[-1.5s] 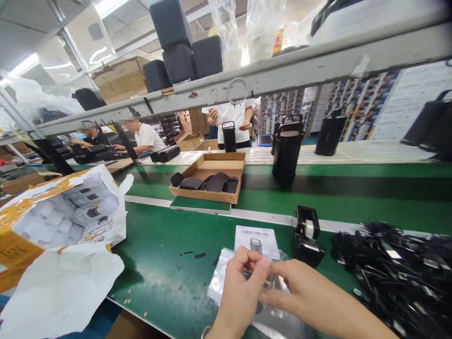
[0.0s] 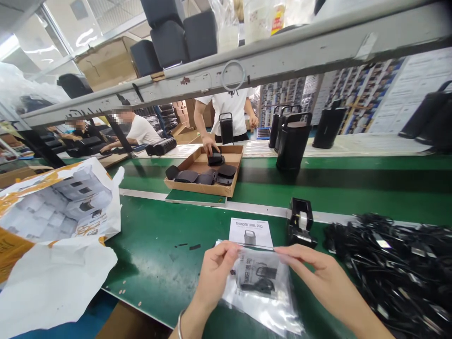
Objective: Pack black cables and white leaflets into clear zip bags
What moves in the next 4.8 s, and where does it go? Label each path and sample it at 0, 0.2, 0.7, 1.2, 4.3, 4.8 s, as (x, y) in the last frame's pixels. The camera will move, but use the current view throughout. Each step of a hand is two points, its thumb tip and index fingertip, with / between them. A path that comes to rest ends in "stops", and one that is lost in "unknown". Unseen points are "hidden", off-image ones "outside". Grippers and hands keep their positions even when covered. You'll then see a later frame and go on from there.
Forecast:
clear zip bag: (258, 303) (258, 303) (258, 303) (258, 303) (247, 279) (248, 277)
left hand: (233, 242)/(244, 253) (257, 254)/(250, 244) (254, 255)/(248, 268) (251, 253)/(250, 261) (265, 290)/(271, 299) (265, 293)/(270, 293)
right hand: (282, 255)/(274, 259) (290, 266)/(277, 273) (303, 228)/(304, 234) (303, 262)/(308, 273) unknown

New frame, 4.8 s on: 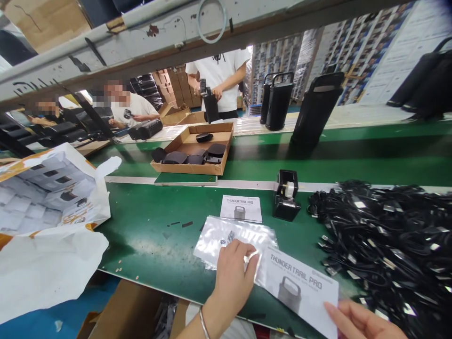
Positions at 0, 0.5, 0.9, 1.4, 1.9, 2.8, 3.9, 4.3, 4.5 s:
clear zip bag: (237, 245) (233, 242) (239, 240) (235, 242) (236, 243) (240, 239) (283, 264) (256, 249) (257, 248)
white leaflet: hidden (290, 277) (235, 243) (234, 240) (234, 240) (242, 246) (278, 271) (258, 253) (259, 249)
coiled black cable: hidden hidden hidden hidden (317, 233) (235, 239) (261, 272) (242, 255) (246, 253)
left hand: (252, 256)/(256, 255) (257, 259)/(261, 266) (265, 255)/(266, 263) (257, 256)/(260, 263) (257, 251)/(259, 259) (230, 212)/(231, 217) (261, 235)/(255, 246) (243, 221)/(244, 225) (240, 227)/(242, 229)

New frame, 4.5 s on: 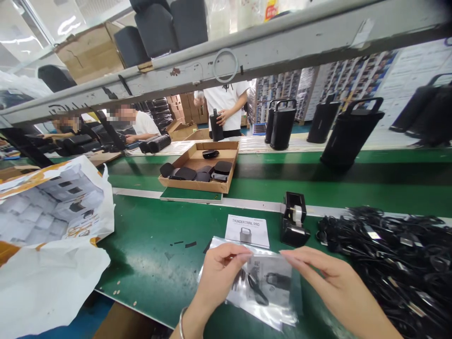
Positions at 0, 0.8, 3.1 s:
left hand: (249, 254)/(251, 256) (256, 253)/(253, 258) (198, 269)/(217, 275)
right hand: (290, 259)/(279, 262) (297, 220)/(299, 228) (252, 238)/(248, 240)

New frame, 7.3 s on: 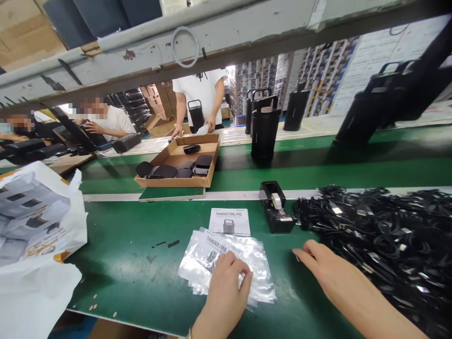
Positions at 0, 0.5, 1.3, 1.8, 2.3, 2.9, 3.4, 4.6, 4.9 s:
clear zip bag: (225, 264) (222, 265) (219, 267) (222, 268) (233, 293) (240, 260) stops
white leaflet: (222, 256) (222, 256) (204, 269) (219, 282) (232, 312) (236, 262) (240, 258) (237, 253) (240, 254)
coiled black cable: hidden (263, 265) (229, 276) (212, 270) (238, 314) (237, 271) (244, 274) stops
left hand: (246, 271)/(251, 278) (242, 259)/(244, 265) (240, 264)/(243, 270) (207, 235)/(209, 243) (227, 262)/(245, 242) (221, 231)/(237, 241) (227, 232)/(229, 237) (230, 234)/(229, 244) (236, 244)/(236, 255)
right hand: (320, 263)/(297, 258) (272, 269)/(274, 267) (244, 267)/(241, 278) (226, 250)/(229, 259) (236, 315)/(247, 309) (270, 261)/(260, 218) (256, 236)/(250, 235) (281, 234)/(288, 243) (250, 246)/(257, 270)

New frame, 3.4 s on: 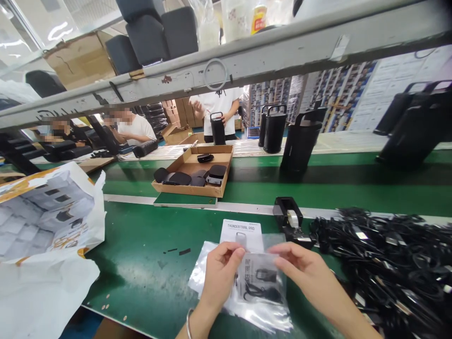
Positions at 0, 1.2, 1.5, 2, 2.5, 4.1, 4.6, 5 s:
clear zip bag: (260, 278) (256, 275) (259, 275) (193, 331) hidden hidden hidden hidden
white leaflet: (258, 275) (255, 270) (259, 271) (192, 333) hidden hidden hidden hidden
coiled black cable: (261, 294) (260, 290) (261, 293) outside hidden hidden hidden hidden
clear zip bag: (237, 294) (237, 294) (237, 294) (237, 294) (237, 294) (233, 281) (232, 278) (233, 277)
left hand: (243, 246)/(245, 252) (246, 249)/(244, 259) (252, 260)/(251, 271) (187, 294)/(175, 315) (171, 315)/(177, 308) (250, 291)/(256, 307) (252, 292)/(259, 301) (262, 309)/(258, 298)
right hand: (274, 253)/(267, 252) (299, 255)/(306, 266) (267, 264)/(274, 291) (261, 265)/(257, 265) (244, 244)/(244, 238) unknown

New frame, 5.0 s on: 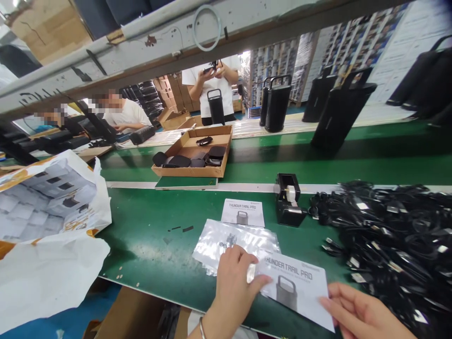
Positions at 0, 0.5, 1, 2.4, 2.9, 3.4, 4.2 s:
clear zip bag: (233, 248) (237, 250) (224, 259) (236, 254) (243, 239) (260, 257) (259, 245)
white leaflet: hidden (251, 255) (224, 255) (236, 252) (227, 253) (244, 260) (255, 246)
coiled black cable: hidden hidden hidden (254, 262) (225, 250) (256, 267) (256, 258)
left hand: (261, 273)/(257, 264) (260, 259)/(264, 267) (251, 263)/(246, 258) (257, 254)/(262, 262) (217, 217)/(218, 201) (245, 232)/(246, 240) (251, 224)/(246, 231)

